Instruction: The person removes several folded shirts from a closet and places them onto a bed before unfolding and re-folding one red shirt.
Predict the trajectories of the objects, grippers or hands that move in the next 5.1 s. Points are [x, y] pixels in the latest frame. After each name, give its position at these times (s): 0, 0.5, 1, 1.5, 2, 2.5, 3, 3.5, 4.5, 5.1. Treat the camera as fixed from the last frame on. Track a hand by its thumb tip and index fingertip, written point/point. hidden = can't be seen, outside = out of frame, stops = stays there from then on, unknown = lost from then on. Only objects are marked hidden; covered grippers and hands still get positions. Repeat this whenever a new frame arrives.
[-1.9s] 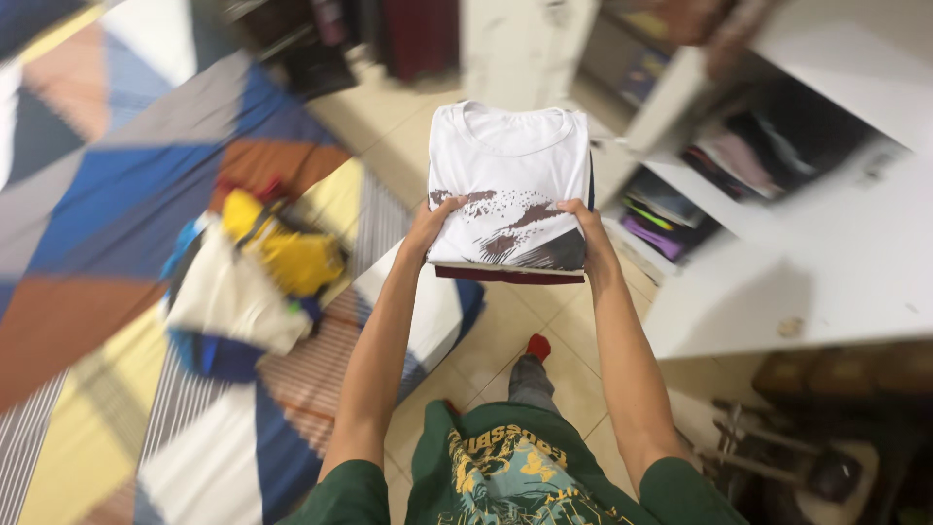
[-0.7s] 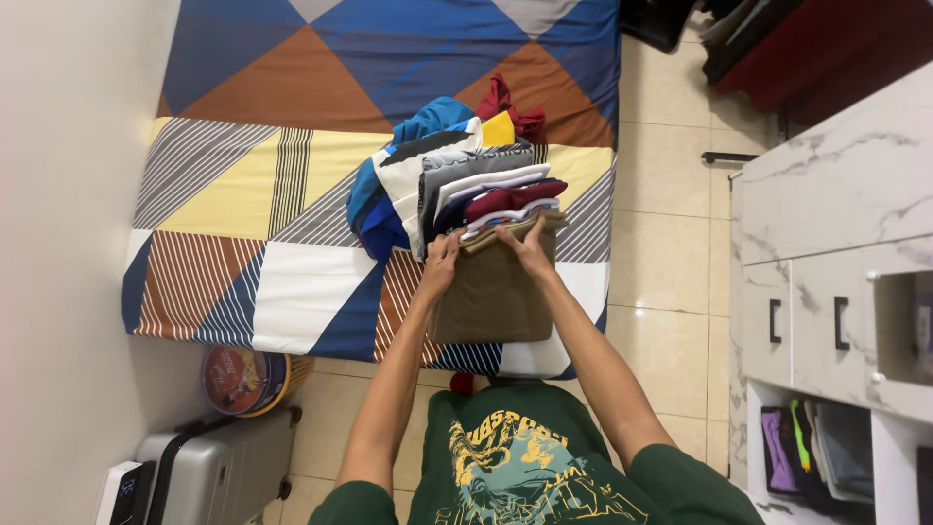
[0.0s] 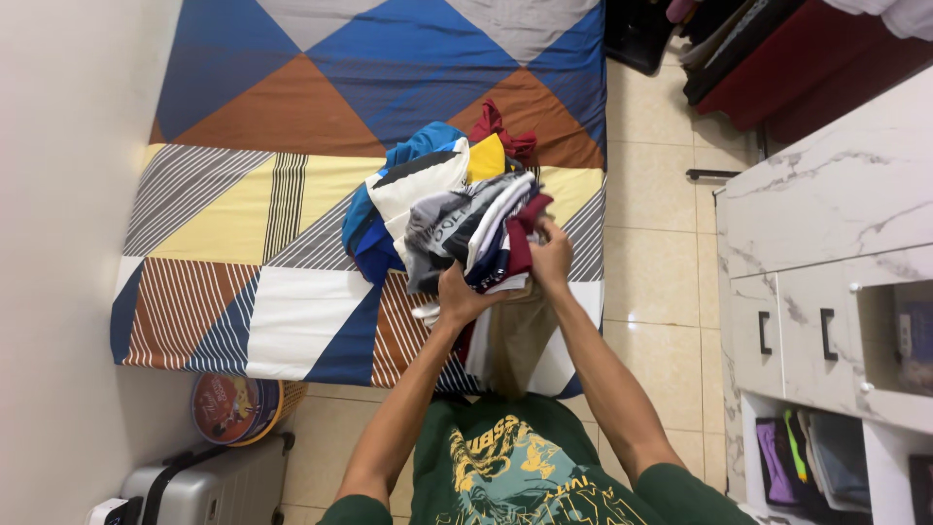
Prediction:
stack of folded shirts (white, maroon, navy, grey): [474, 241] [408, 201] [407, 203] [401, 194] [402, 197] [415, 204] [409, 208] [401, 201] [391, 209] [404, 219]
left hand: [508, 289]/[476, 257] [439, 228]/[392, 192] [404, 195]/[356, 171] [373, 126]/[374, 137] [420, 175]/[396, 152] [363, 197]/[327, 191] [441, 213]/[429, 188] [435, 214]/[390, 170] [420, 240]/[387, 195] [407, 249]/[393, 211]
right hand: [522, 234]/[532, 223] [494, 158]/[497, 107] [457, 238]/[481, 200] [450, 185]/[472, 160] [430, 182]/[457, 162] [500, 170]/[514, 177] [472, 180]/[470, 175] [426, 164]/[427, 165] [441, 158]/[450, 169] [437, 248]/[417, 214]

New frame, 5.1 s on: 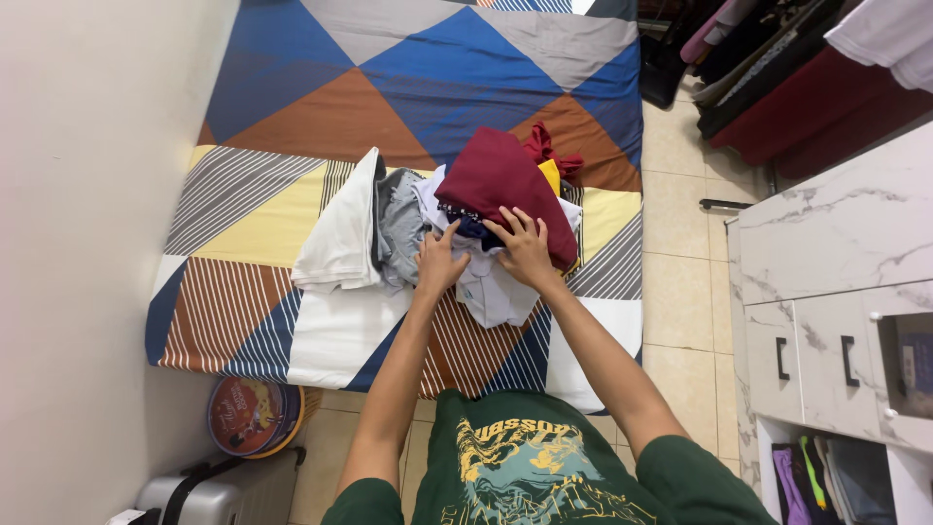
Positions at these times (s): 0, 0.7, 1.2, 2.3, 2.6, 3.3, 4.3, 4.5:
left hand: [467, 256]/[455, 218] [505, 189]/[476, 169] [441, 227]/[439, 209] [746, 377]/[767, 355] [860, 499]/[894, 487] outside outside outside
right hand: [500, 255]/[486, 222] [529, 145]/[528, 174] [548, 228]/[553, 234] [772, 400]/[802, 393] outside outside outside outside

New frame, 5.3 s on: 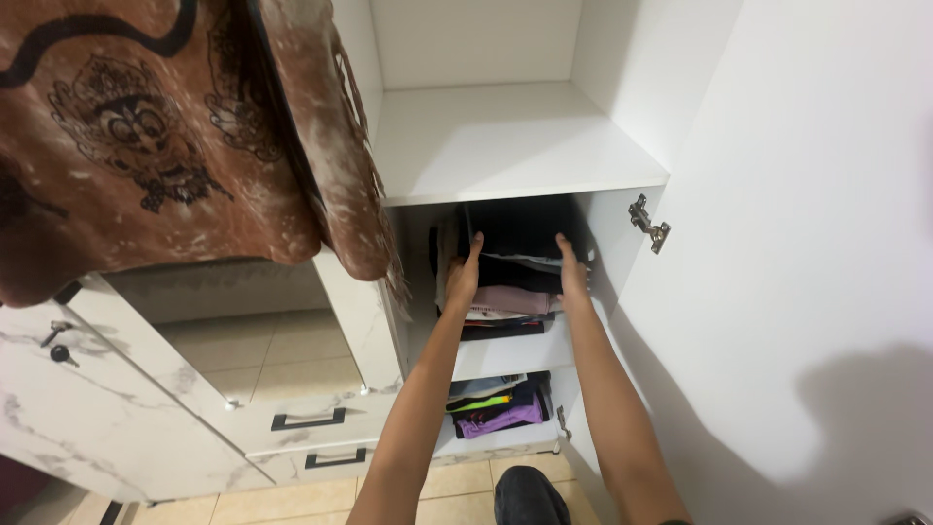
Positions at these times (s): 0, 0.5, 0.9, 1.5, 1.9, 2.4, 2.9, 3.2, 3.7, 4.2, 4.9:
stack of folded trousers (black, light blue, pink): [513, 270] [510, 277] [513, 280] [516, 287] [515, 276] [516, 277] [527, 294] [522, 294] [526, 322] [552, 376] [562, 499]
left hand: [479, 236]/[468, 275] [471, 276]/[467, 287] [484, 284]/[469, 302] [478, 279]/[464, 284] [486, 270]/[475, 274] [476, 270]/[487, 271] [505, 321]/[473, 303] [492, 315]/[440, 309] [484, 359]/[443, 324] [500, 447]/[449, 370] outside/[353, 510]
right hand: [558, 238]/[568, 257] [550, 274]/[574, 279] [563, 275]/[574, 290] [558, 273]/[564, 280] [555, 270]/[560, 279] [559, 281]/[569, 283] [586, 291]/[572, 305] [572, 291]/[563, 301] [574, 350]/[549, 338] [607, 413]/[569, 399] outside

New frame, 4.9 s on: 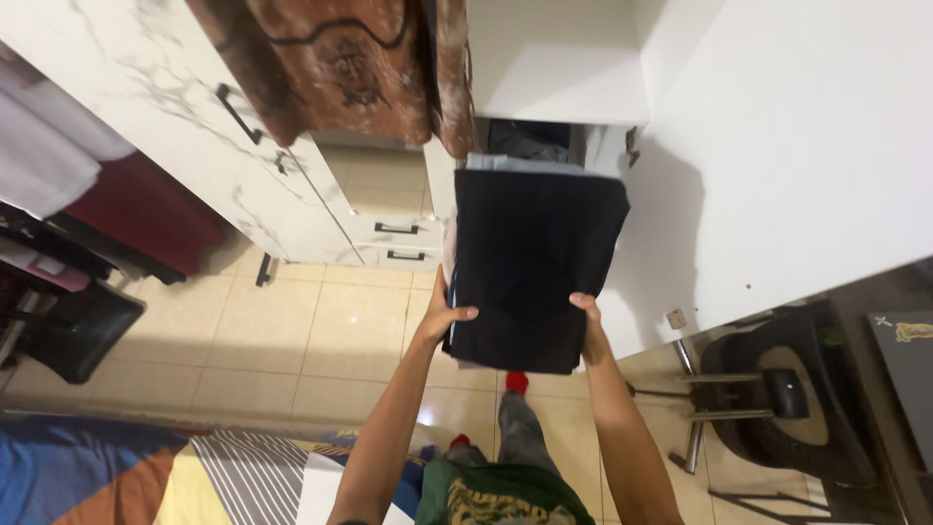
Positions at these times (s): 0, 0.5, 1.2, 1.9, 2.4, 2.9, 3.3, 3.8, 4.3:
stack of folded trousers (black, light blue, pink): [532, 267] [449, 329] outside outside outside outside outside outside outside
left hand: [474, 311]/[446, 260] [412, 398]/[365, 342] outside outside outside outside outside outside outside
right hand: [573, 296]/[547, 292] [516, 329]/[493, 325] outside outside outside outside outside outside outside

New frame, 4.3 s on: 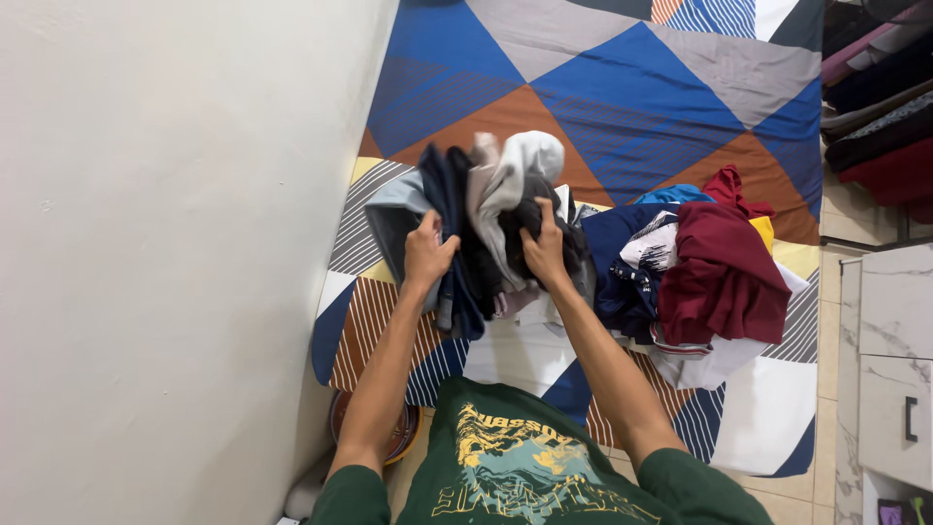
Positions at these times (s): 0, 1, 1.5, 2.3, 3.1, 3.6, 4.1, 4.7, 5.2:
stack of folded trousers (black, light blue, pink): [474, 233] [445, 247] [424, 241] [407, 235] [428, 253] [438, 249] [438, 249] hidden hidden
left hand: [455, 236]/[439, 224] [422, 251]/[414, 233] [425, 241]/[407, 234] [401, 249]/[385, 233] [447, 282]/[445, 256] [597, 292]/[601, 256] outside/[925, 510] outside outside
right hand: [522, 228]/[532, 201] [510, 223]/[505, 206] [477, 240]/[469, 200] [485, 230]/[476, 225] [506, 291]/[501, 271] [625, 318]/[640, 292] outside outside outside

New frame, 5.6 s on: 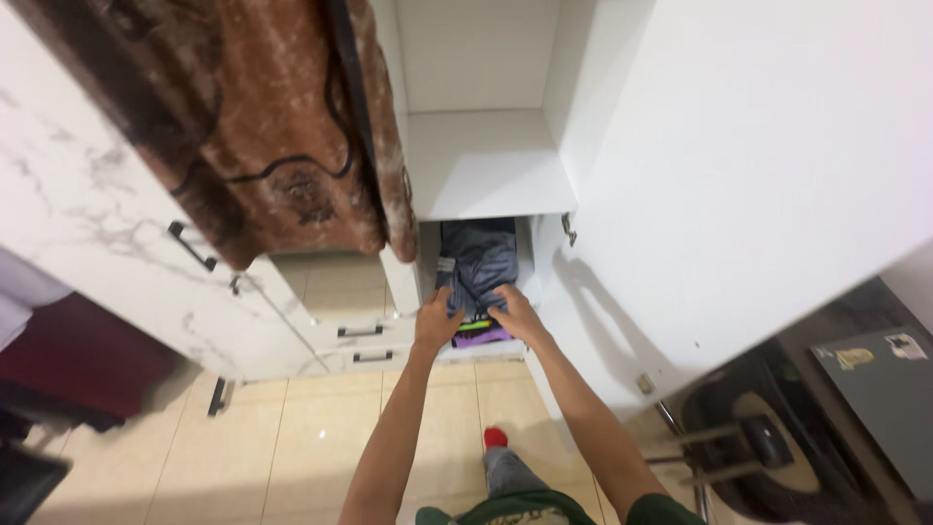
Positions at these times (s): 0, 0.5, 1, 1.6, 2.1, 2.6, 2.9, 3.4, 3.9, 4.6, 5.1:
stack of grey and navy sports shorts: [478, 265] [479, 265] [479, 263] [477, 277] [479, 283] [483, 309] [488, 333] [485, 374] [422, 434] outside outside
left hand: [463, 310]/[453, 290] [463, 282]/[455, 270] [456, 262]/[437, 257] [457, 266]/[447, 270] [455, 265]/[452, 271] [457, 298]/[452, 296] [453, 322]/[461, 327] [443, 359]/[450, 361] [332, 487]/[365, 457] outside unknown
right hand: [492, 310]/[498, 292] [496, 287]/[503, 275] [505, 268]/[519, 263] [507, 264]/[504, 270] [498, 274]/[499, 270] [507, 301]/[505, 301] [515, 319]/[510, 327] [516, 357]/[508, 364] [466, 417]/[447, 397] outside outside

